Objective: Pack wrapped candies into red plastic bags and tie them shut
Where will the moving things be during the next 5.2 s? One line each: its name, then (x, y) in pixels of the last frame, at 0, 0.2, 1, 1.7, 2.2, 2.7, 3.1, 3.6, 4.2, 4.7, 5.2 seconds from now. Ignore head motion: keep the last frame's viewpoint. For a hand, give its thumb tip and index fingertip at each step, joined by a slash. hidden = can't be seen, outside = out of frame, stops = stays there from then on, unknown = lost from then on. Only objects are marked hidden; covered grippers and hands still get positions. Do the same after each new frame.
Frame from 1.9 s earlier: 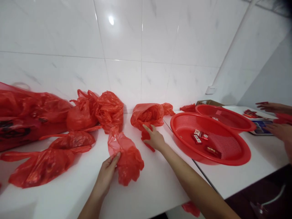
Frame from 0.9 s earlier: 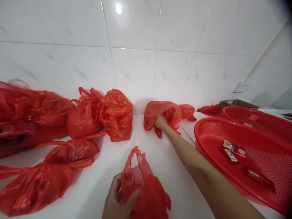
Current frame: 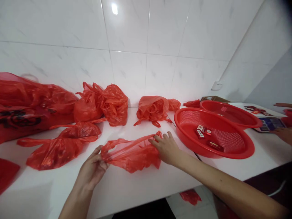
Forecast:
red plastic bag: (132, 154) (135, 141) (149, 164) (150, 173) (149, 174) (147, 174) (146, 173) (143, 174) (143, 171) (137, 167) (140, 169)
red plastic colander basket: (214, 133) (214, 133) (214, 133) (186, 138) (186, 135) stops
dark red candy packet with gold print: hidden hidden hidden (167, 126) (165, 115) (157, 162) (156, 160) (155, 161) (153, 161) stops
red candy packet with white label: (200, 133) (200, 133) (200, 133) (200, 133) (200, 133) (200, 133) (180, 142) (186, 132) (132, 168) (134, 166) (132, 170)
white and red candy packet: (200, 128) (200, 128) (200, 128) (200, 128) (200, 128) (197, 131) (194, 134) (191, 137) (145, 178) stops
red candy packet with round logo: (209, 132) (209, 132) (209, 132) (209, 132) (209, 132) (209, 132) (209, 132) (209, 132) (209, 132) (182, 131) (150, 129)
long dark red and gold candy packet: (216, 146) (216, 146) (216, 146) (216, 146) (216, 146) (216, 146) hidden hidden hidden (176, 153) (151, 130)
left hand: (107, 157)/(103, 147) (109, 150)/(100, 140) (121, 153)/(122, 145) (118, 152)/(119, 143) unknown
right hand: (160, 152)/(152, 141) (160, 143)/(157, 141) (205, 152)/(199, 139) (166, 139)/(162, 128) (166, 119)/(166, 120) (162, 134)/(157, 129) (183, 146)/(178, 140) (190, 135)/(185, 134) (158, 138)/(156, 129) (183, 155)/(173, 148) (155, 139)/(152, 130)

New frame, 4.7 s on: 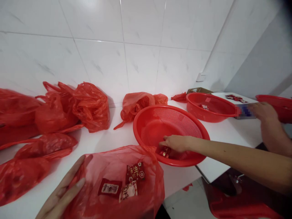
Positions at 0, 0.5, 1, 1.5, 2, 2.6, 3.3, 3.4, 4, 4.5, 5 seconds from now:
red plastic bag: (116, 184) (115, 193) (106, 195) (110, 197) (99, 166) (72, 190) (81, 185) (88, 177) (103, 169) (108, 162) (112, 157)
red plastic colander basket: (171, 135) (171, 135) (172, 139) (221, 117) stops
dark red candy packet with gold print: (136, 172) (131, 175) (131, 177) (131, 180) hidden hidden hidden hidden hidden hidden hidden
red candy packet with white label: (110, 188) (104, 197) hidden hidden hidden hidden hidden hidden hidden hidden hidden
white and red candy packet: (129, 191) (119, 202) hidden hidden hidden hidden hidden hidden hidden hidden hidden
red candy packet with round logo: (163, 145) (130, 135) (119, 188) (119, 194) hidden hidden hidden hidden hidden hidden hidden
long dark red and gold candy packet: (164, 151) (129, 139) (102, 197) (104, 198) hidden hidden hidden hidden hidden hidden hidden
left hand: (86, 173)/(83, 158) (92, 177)/(75, 155) (71, 188)/(55, 166) (60, 204)/(65, 195) (9, 112)/(10, 118) (94, 127)/(89, 136) (77, 162)/(89, 160) (75, 157)/(90, 150) (68, 169)/(66, 180) (96, 148)/(95, 155) (103, 151)/(100, 149)
right hand: (170, 155)/(160, 149) (131, 153)/(129, 139) (164, 160)/(162, 153) (148, 160)/(151, 152) (146, 88)/(150, 90) (53, 121)/(46, 120) (91, 139)/(84, 135) (91, 143)/(85, 137) (131, 138)/(131, 143) (119, 140)/(123, 139) (123, 140)/(125, 139)

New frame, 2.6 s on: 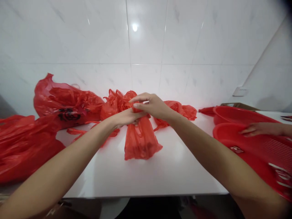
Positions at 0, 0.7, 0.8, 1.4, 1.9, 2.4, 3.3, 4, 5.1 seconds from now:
red plastic bag: (141, 139) (137, 146) (138, 144) (140, 149) (140, 149) (142, 148) (147, 149) (88, 155) (98, 147)
left hand: (149, 113)/(145, 118) (134, 133)/(139, 134) (131, 131)/(139, 129) (122, 140)/(120, 146) (135, 134)/(134, 139) (136, 140)/(134, 138) (145, 143)/(146, 140) (83, 146)/(89, 141) (156, 136)/(160, 131)
right hand: (137, 105)/(133, 105) (142, 122)/(137, 120) (141, 125)/(136, 122) (160, 134)/(159, 137) (149, 134)/(152, 135) (151, 135)/(152, 136) (158, 130)/(157, 132) (156, 133)/(156, 133) (171, 114)/(172, 113)

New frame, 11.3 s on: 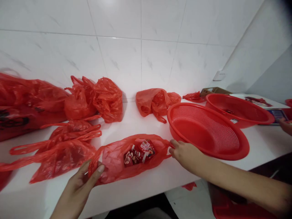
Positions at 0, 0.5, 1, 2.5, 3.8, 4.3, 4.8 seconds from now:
red plastic bag: (130, 158) (132, 135) (117, 130) (103, 151) (125, 156) (127, 152) (131, 141)
left hand: (103, 167)/(103, 162) (79, 94)/(78, 101) (74, 81)/(72, 62) (117, 119)/(118, 106) (116, 129)/(124, 127) (102, 146)/(103, 155) (120, 128)/(121, 131)
right hand: (178, 155)/(174, 156) (173, 86)/(171, 93) (165, 82)/(162, 82) (119, 113)/(123, 99) (126, 126)/(121, 121) (152, 126)/(152, 132) (140, 128)/(143, 127)

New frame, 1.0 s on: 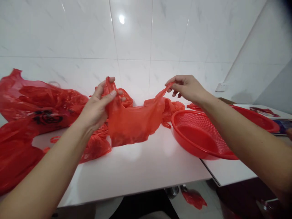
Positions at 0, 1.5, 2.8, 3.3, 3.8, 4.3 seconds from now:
red plastic bag: (133, 122) (122, 137) (136, 145) (136, 145) (139, 140) (140, 141)
left hand: (116, 89)/(114, 79) (133, 115)/(133, 107) (130, 125)/(136, 123) (118, 138)/(118, 146) (130, 128)/(131, 131) (132, 136)/(130, 133)
right hand: (167, 91)/(165, 91) (134, 112)/(136, 103) (138, 122)/(134, 119) (157, 126)/(157, 132) (147, 129)/(150, 129) (150, 131)/(151, 131)

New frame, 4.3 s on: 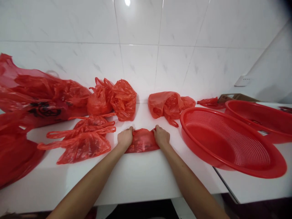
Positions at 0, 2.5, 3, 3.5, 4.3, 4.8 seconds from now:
red plastic bag: (84, 148) (84, 148) (84, 148) (84, 159) outside outside
red plastic bag: (143, 141) outside outside outside hidden hidden
left hand: (135, 134)/(132, 131) outside outside (83, 150)/(81, 148) outside unknown

